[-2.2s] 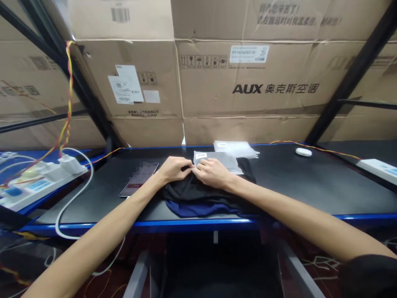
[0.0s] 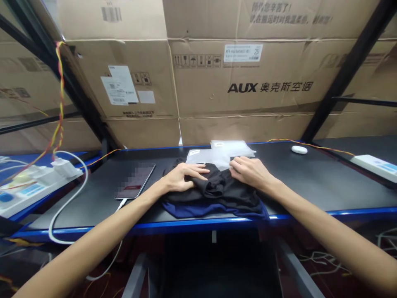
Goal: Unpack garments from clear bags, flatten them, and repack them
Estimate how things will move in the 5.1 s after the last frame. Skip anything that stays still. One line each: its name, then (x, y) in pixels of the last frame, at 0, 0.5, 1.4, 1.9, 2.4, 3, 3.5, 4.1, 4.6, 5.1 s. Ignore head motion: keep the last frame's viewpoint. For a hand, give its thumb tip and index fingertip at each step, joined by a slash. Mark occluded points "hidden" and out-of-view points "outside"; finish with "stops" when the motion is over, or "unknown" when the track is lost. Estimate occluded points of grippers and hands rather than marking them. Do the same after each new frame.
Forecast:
clear plastic bag with label: (210, 157) (215, 149) (230, 146) stops
black garment: (215, 180) (215, 178) (225, 167) (223, 172) (227, 167) (234, 169) (223, 166) (221, 171) (217, 171) (208, 170)
left hand: (193, 183)/(209, 181) (189, 183)/(209, 183) (212, 170)/(216, 161) (198, 179)/(219, 169) (215, 171)/(218, 166) (243, 175)/(233, 172) (217, 161)/(218, 149) (210, 169)/(209, 164) (199, 158)/(199, 156) (171, 167)/(170, 165)
right hand: (232, 168)/(233, 168) (235, 155)/(227, 156) (239, 166)/(231, 166) (243, 178)/(233, 172) (243, 175)/(235, 168) (242, 171)/(232, 165) (241, 177)/(233, 167) stops

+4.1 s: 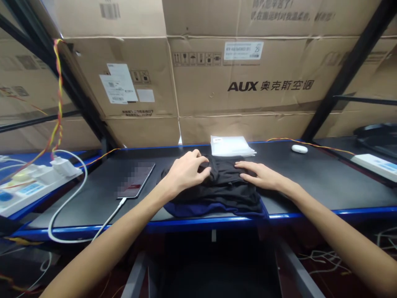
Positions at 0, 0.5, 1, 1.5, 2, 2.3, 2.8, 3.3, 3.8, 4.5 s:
black garment: (220, 171) (217, 170) (207, 169) (208, 170) (210, 175) (210, 177) (212, 175) (215, 172) (213, 174) (211, 178)
left hand: (209, 168)/(208, 163) (198, 157)/(199, 155) (170, 166)/(169, 164) (183, 167)/(183, 166) (174, 185)/(174, 184) (180, 184)/(179, 186) (193, 168)/(195, 166) (198, 151)/(198, 152) (205, 173)/(208, 162) (203, 181)/(207, 164)
right hand: (241, 176)/(233, 166) (242, 176)/(233, 167) (243, 175)/(234, 166) (240, 176)/(235, 173) (253, 184)/(248, 185) (249, 188)/(242, 189) (240, 168)/(236, 168) (239, 153)/(246, 158) (227, 160)/(223, 157) (218, 181)/(213, 164)

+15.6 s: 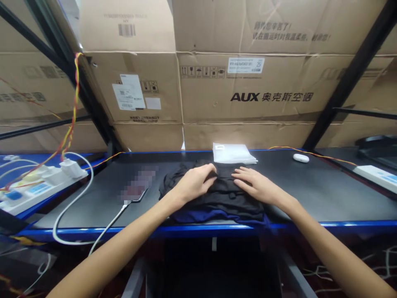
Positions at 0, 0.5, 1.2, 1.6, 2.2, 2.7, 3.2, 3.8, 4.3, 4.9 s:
clear plastic bag with label: (232, 153) (232, 153) (232, 153) (232, 153) (232, 153) (232, 153) (221, 155) (211, 161) stops
black garment: (223, 177) (221, 178) (237, 178) (237, 184) (233, 184) (233, 184) (232, 184) (233, 183) (232, 183) (238, 178)
left hand: (215, 179)/(218, 175) (206, 171)/(195, 175) (234, 176)/(234, 170) (247, 198)/(250, 186) (204, 187)/(205, 173) (218, 170)/(221, 165) (210, 165)/(215, 163) (200, 175)/(208, 174) (198, 171)/(202, 170) (197, 171)/(202, 170)
right hand: (235, 183)/(229, 177) (239, 184)/(232, 176) (260, 179)/(252, 172) (259, 179)/(251, 173) (231, 194)/(220, 178) (231, 195)/(220, 177) (232, 196)/(221, 177) (236, 191)/(222, 177) (236, 190)/(222, 178) (241, 189)/(227, 178)

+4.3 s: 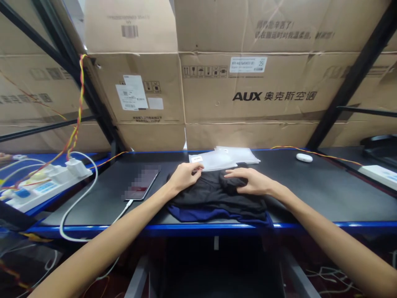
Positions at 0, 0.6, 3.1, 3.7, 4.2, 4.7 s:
clear plastic bag with label: (213, 161) (212, 161) (208, 160) (208, 161) (211, 163) (205, 160)
black garment: (234, 182) (240, 178) hidden (210, 168) (210, 168) (207, 165)
left hand: (201, 171)/(204, 170) (199, 171)/(204, 169) (202, 173)/(206, 173) (197, 173)/(202, 173) (203, 172)/(211, 165) (217, 172)/(217, 173)

